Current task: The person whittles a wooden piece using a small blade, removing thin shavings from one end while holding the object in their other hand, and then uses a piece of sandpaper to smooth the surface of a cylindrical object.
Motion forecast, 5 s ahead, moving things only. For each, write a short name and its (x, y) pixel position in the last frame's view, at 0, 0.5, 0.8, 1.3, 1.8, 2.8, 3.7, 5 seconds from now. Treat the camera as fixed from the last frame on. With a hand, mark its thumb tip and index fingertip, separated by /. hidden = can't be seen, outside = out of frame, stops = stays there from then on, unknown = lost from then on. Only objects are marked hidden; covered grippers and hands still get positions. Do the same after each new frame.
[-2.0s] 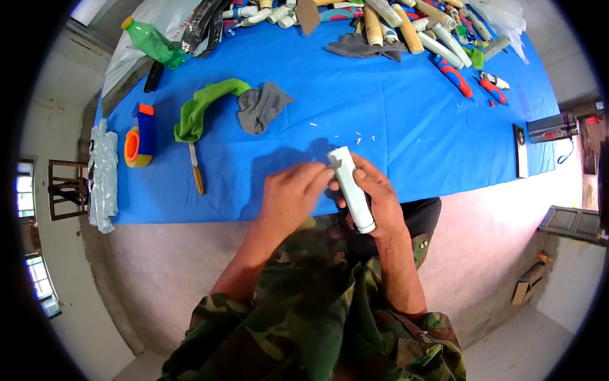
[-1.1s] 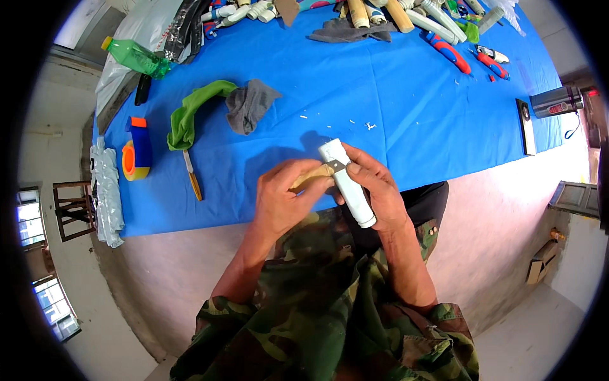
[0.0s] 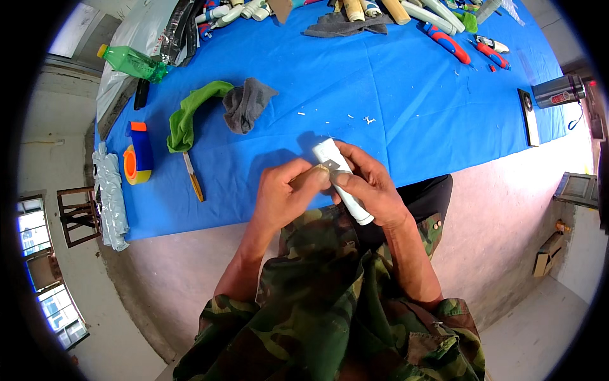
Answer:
left hand: (322, 173)/(318, 179) (325, 174)/(317, 189) (319, 173)/(311, 186) (329, 173)/(319, 190) stops

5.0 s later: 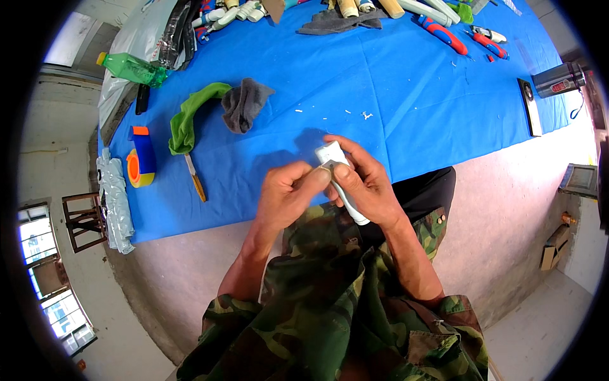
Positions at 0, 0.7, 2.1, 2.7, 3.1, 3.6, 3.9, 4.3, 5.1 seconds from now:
left hand: (326, 171)/(320, 188) (324, 171)/(324, 183) (329, 166)/(321, 188) (331, 167)/(324, 188) (327, 167)/(322, 189) (327, 172)/(327, 187) (329, 167)/(321, 190) (325, 169)/(327, 186) (319, 169)/(308, 189)

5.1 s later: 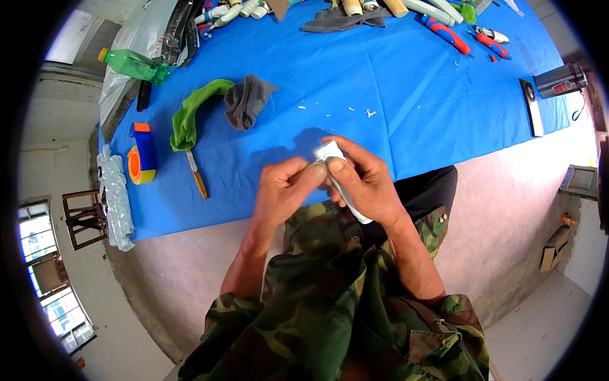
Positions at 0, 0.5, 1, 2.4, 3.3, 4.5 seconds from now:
white cylindrical handle: (341, 185) (340, 185) (348, 190) (351, 169) stops
small blade with tan taped grip: (320, 163) (314, 166) (268, 135) (313, 183) (314, 190) (315, 194)
left hand: (323, 166)/(312, 186) (312, 169)/(298, 186) (274, 143)/(270, 163) (325, 180)/(312, 187) (322, 194)/(311, 198) (323, 200)/(310, 205)
right hand: (333, 161)/(322, 143) (328, 163)/(317, 150) (328, 172)/(316, 159) (327, 166)/(341, 128) (333, 179)/(336, 133) (337, 176)/(345, 136)

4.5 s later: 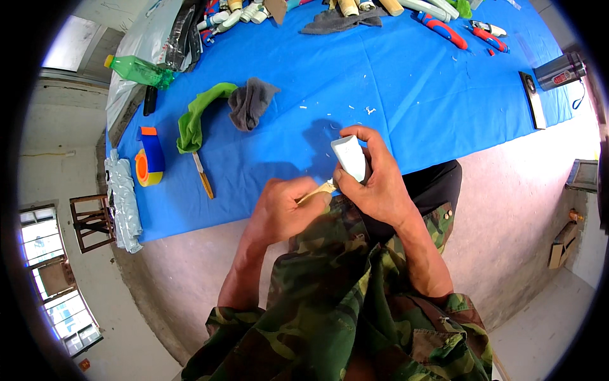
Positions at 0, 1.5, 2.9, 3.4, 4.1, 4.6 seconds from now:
white cylindrical handle: (353, 168) (361, 190) (351, 195) (351, 197) stops
small blade with tan taped grip: (318, 191) (325, 175) (342, 180) (341, 181) (336, 180) (334, 178)
left hand: (326, 197)/(313, 203) (329, 181)/(323, 181) (336, 185)/(332, 194) (334, 186)/(331, 196) (331, 184)/(328, 194) (330, 182)/(329, 193)
right hand: (339, 173)/(345, 133) (342, 178)/(352, 146) (347, 187)/(340, 148) (346, 186)/(337, 152) (343, 185)/(333, 161) (341, 186)/(333, 161)

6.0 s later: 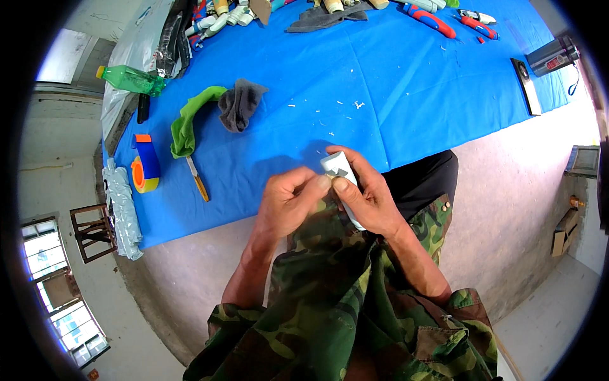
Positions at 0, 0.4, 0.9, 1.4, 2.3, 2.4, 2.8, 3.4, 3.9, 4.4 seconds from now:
white cylindrical handle: (344, 191) (344, 195) (366, 189) (375, 191) (373, 186) (373, 186) (373, 185) (378, 179) (380, 101) (391, 109)
small blade with tan taped grip: (329, 176) (328, 176) (331, 174) (336, 175) (333, 178) (333, 178) (330, 177) (315, 173) (285, 161) (286, 158)
left hand: (324, 180)/(322, 193) (322, 180)/(320, 195) (318, 177)/(321, 176) (316, 178)/(324, 172) (321, 183)/(321, 167) (326, 182)/(324, 167) (326, 180)/(321, 168) (323, 174)/(308, 159) (298, 164)/(283, 155) (300, 161)/(285, 151)
right hand: (335, 181)/(328, 154) (332, 184)/(324, 159) (346, 186)/(348, 155) (357, 179)/(360, 159) (355, 171)/(363, 161) (355, 170)/(364, 160) (354, 170)/(364, 160) (363, 162)/(368, 152) (376, 110)/(375, 78) (356, 144)/(364, 123)

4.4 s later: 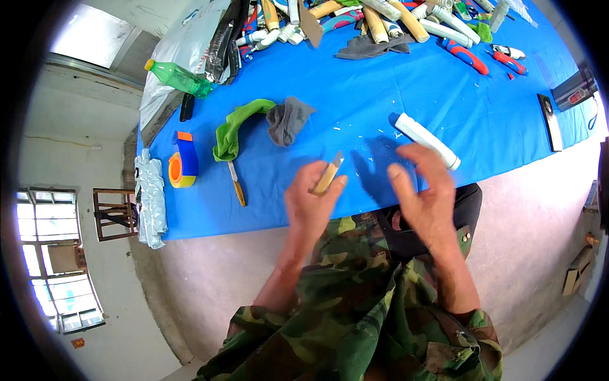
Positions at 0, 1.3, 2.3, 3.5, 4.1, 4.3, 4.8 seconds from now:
small blade with tan taped grip: (327, 175) (375, 197) (372, 200) (371, 203) (372, 205) (368, 203) (374, 206)
yellow and white toothbrush: (236, 182) (209, 183) (348, 203) (353, 197) (352, 204) (348, 191) (315, 161)
left hand: (340, 180)/(326, 169) (212, 186)/(206, 178) (346, 209)/(345, 198) (348, 203)/(333, 209) (347, 206)/(331, 212) (345, 199)/(330, 205) (318, 179)/(317, 167)
right hand: (395, 171)/(404, 152) (376, 203)/(366, 213) (374, 203)/(365, 219) (374, 207)/(367, 225) (372, 209)/(367, 225) (371, 210)/(368, 224) (378, 214)/(379, 223)

